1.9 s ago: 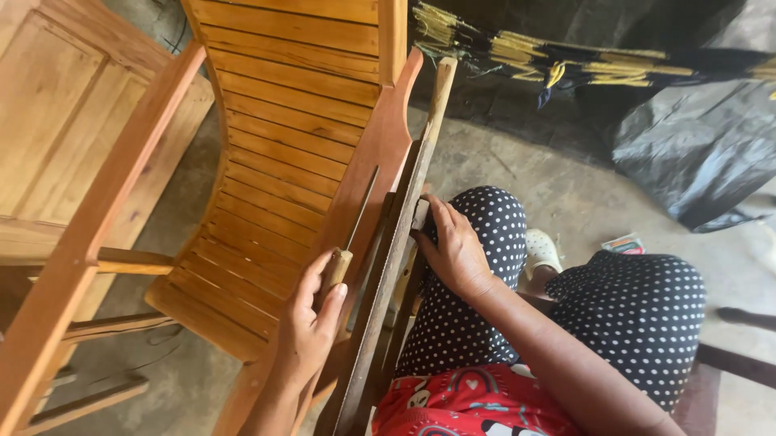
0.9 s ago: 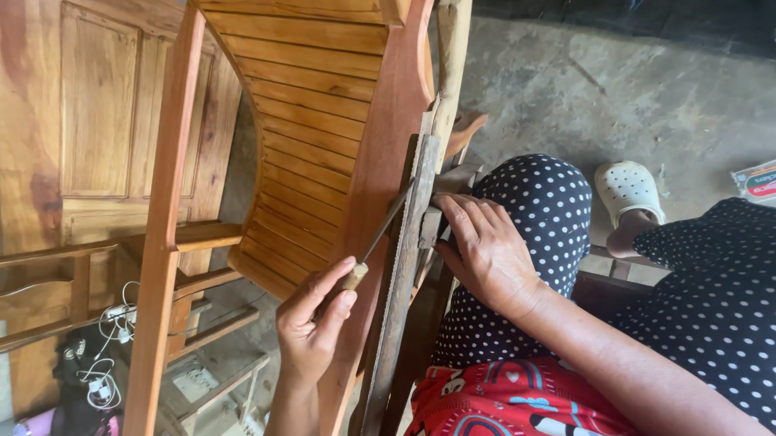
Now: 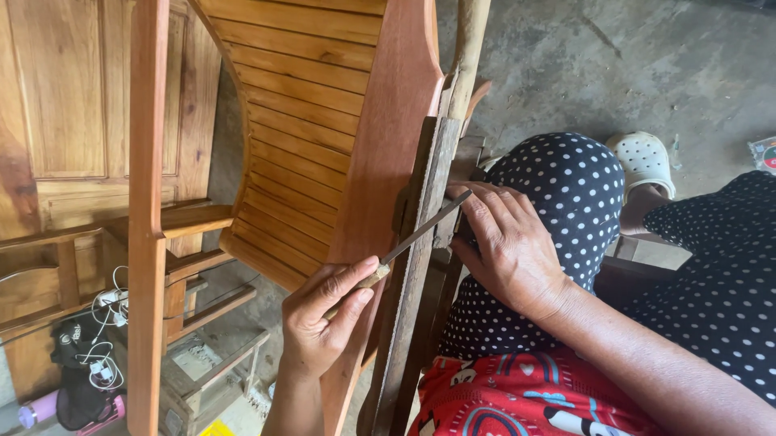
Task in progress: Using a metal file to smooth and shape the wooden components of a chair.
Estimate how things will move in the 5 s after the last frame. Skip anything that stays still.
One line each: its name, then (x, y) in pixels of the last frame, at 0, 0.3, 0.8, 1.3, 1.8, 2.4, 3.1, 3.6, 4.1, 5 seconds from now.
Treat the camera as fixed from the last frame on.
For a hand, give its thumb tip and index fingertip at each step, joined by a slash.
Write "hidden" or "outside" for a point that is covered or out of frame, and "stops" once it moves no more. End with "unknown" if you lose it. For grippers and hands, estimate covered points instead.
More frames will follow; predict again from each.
metal file with wooden handle: (394, 254) (400, 250) (398, 256) (382, 282) (400, 248) (387, 274) (405, 237) (399, 243) (362, 287) (397, 249)
left hand: (367, 288)/(368, 259) (369, 288)/(369, 264) (368, 299)/(375, 273) (343, 339)/(359, 305) (363, 311)/(381, 268) (351, 337)/(369, 295) (358, 294)/(385, 256) (356, 297)/(380, 260) (329, 339)/(342, 307) (365, 309)/(379, 261)
right hand: (457, 240)/(456, 189) (455, 244)/(454, 187) (457, 243)/(455, 183) (458, 241)/(457, 181) (454, 231)/(456, 178) (450, 236)/(452, 185) (447, 234)/(455, 184) (446, 231)/(456, 182) (447, 223)/(457, 177) (439, 224)/(449, 173)

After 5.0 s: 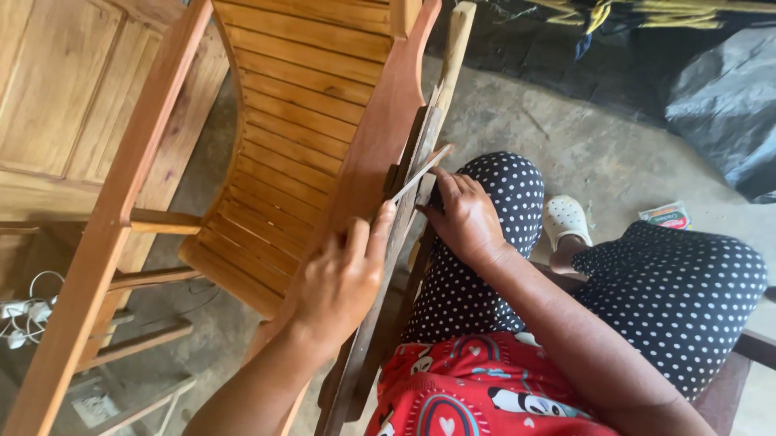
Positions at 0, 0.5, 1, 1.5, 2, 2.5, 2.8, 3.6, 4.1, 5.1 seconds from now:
metal file with wooden handle: (396, 197) (388, 206) (344, 245) (305, 220) (375, 200) (377, 202) (380, 201) (377, 213) (372, 193) (397, 233)
left hand: (365, 248)/(382, 202) (356, 262)/(373, 213) (304, 295)/(314, 249) (291, 267)/(284, 228) (347, 247)/(351, 212) (351, 247)/(354, 215) (354, 255)/(357, 217) (349, 252)/(355, 218) (365, 252)/(349, 213) (359, 263)/(367, 231)
right hand: (423, 209)/(434, 166) (425, 209)/(437, 167) (425, 209)/(437, 167) (424, 205)/(436, 165) (427, 206)/(436, 162) (426, 208)/(436, 162) (426, 207)/(435, 162) (429, 216)/(438, 170) (439, 228)/(443, 176) (445, 232)/(445, 184)

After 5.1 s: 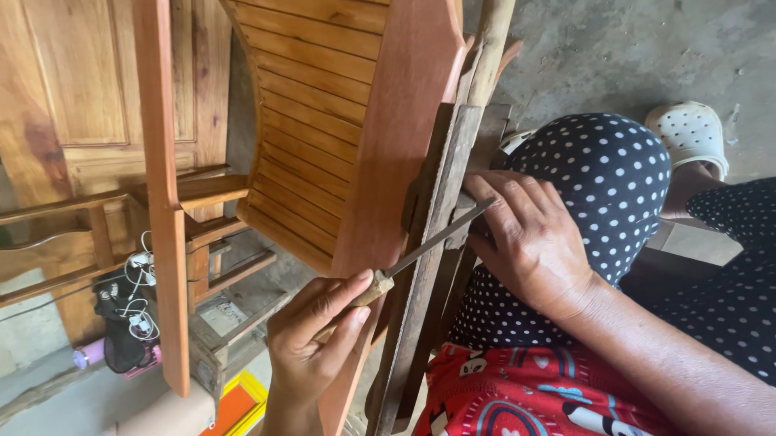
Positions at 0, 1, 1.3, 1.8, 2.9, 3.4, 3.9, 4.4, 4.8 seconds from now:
metal file with wooden handle: (404, 263) (398, 251) (388, 243) (389, 246) (384, 246) (367, 282) (376, 274) (402, 233) (393, 239)
left hand: (359, 306)/(360, 274) (349, 293)/(349, 264) (345, 286)/(339, 257) (344, 282)/(341, 256) (341, 295)/(344, 274) (333, 340)/(338, 309) (339, 340)/(352, 303) (363, 302)/(380, 255) (359, 309)/(369, 264)
right hand: (474, 239)/(469, 178) (472, 236)/(463, 172) (472, 237)/(461, 177) (469, 229)/(458, 171) (459, 224)/(453, 169) (466, 220)/(459, 165) (464, 219)/(460, 164) (457, 220)/(456, 170) (452, 216)/(450, 167)

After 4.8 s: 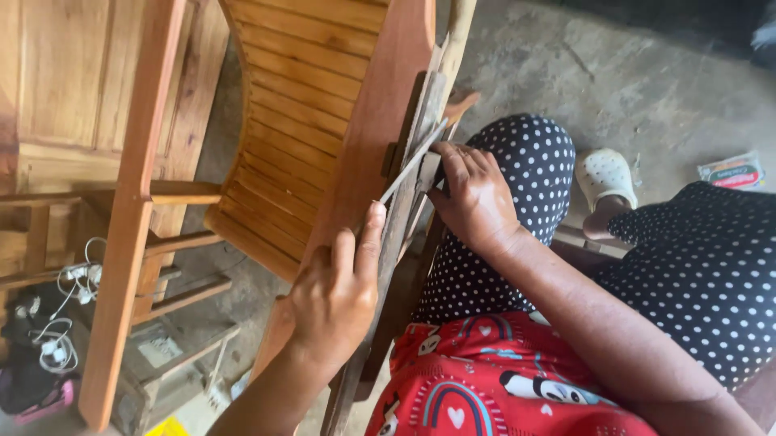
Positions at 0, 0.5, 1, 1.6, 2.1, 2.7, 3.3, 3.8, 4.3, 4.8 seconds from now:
metal file with wooden handle: (389, 191) (390, 191) (385, 193) (359, 237) (353, 244) (374, 200) (378, 198) (356, 220) (355, 227) (379, 175)
left hand: (355, 255)/(370, 206) (354, 252)/(373, 205) (351, 258)/(367, 207) (323, 303)/(339, 254) (323, 310)/(338, 260) (349, 250)/(355, 211) (346, 247)/(356, 216) (315, 267)/(338, 235) (333, 286)/(336, 240) (376, 223)/(372, 181)
right hand: (433, 193)/(434, 148) (431, 193)/(435, 148) (430, 193)/(436, 144) (429, 192)/(436, 143) (430, 193)/(437, 144) (431, 196)/(436, 147) (433, 195)/(442, 144) (434, 191)/(440, 142) (439, 182)/(440, 137) (434, 170)/(441, 145)

